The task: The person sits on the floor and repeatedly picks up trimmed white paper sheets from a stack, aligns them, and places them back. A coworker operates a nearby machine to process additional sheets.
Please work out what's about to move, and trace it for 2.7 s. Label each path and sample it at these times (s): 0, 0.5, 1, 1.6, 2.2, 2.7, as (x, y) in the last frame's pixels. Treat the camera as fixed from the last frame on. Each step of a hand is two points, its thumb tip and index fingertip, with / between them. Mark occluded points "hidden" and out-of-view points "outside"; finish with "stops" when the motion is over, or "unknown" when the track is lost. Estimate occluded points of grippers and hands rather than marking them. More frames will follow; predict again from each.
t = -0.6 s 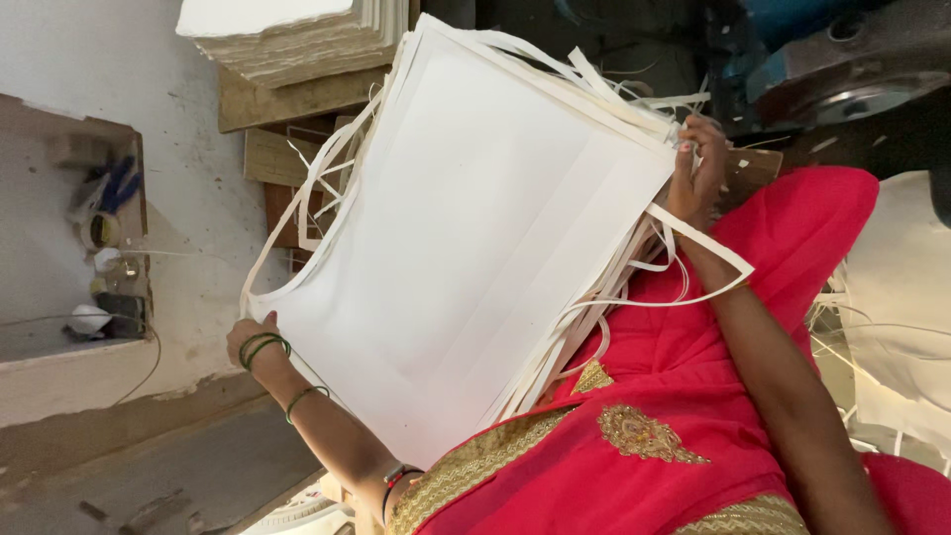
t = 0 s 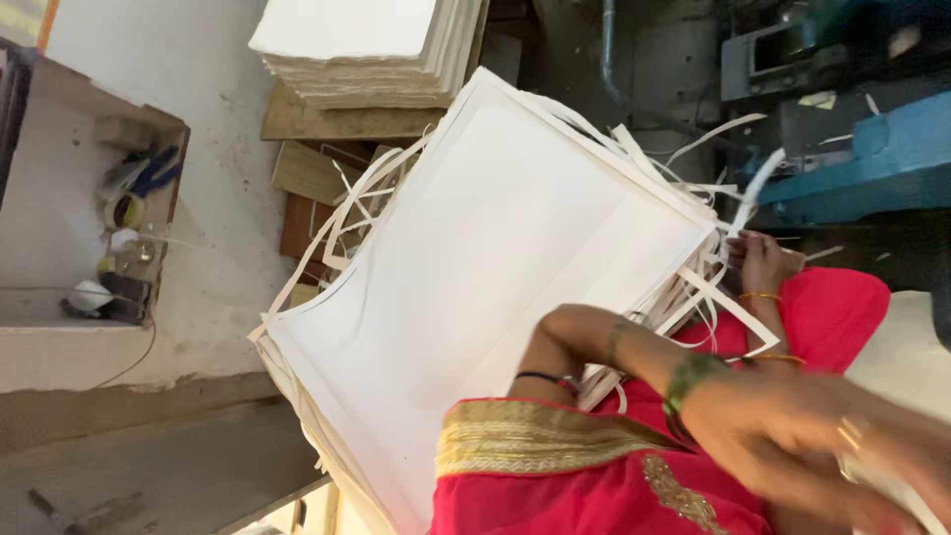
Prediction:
creased white paper sheet with loose edge strips: hidden hidden hidden outside (498, 185) (461, 285)
left hand: (861, 511)/(926, 532) outside (944, 395)/outside outside (254, 215)/(261, 223) (279, 310)/(265, 320)
right hand: (746, 219)/(729, 220) (711, 228)/(707, 233) (696, 240)/(701, 236) (716, 235)/(706, 237) (701, 229)/(693, 225) (753, 227)/(740, 219)

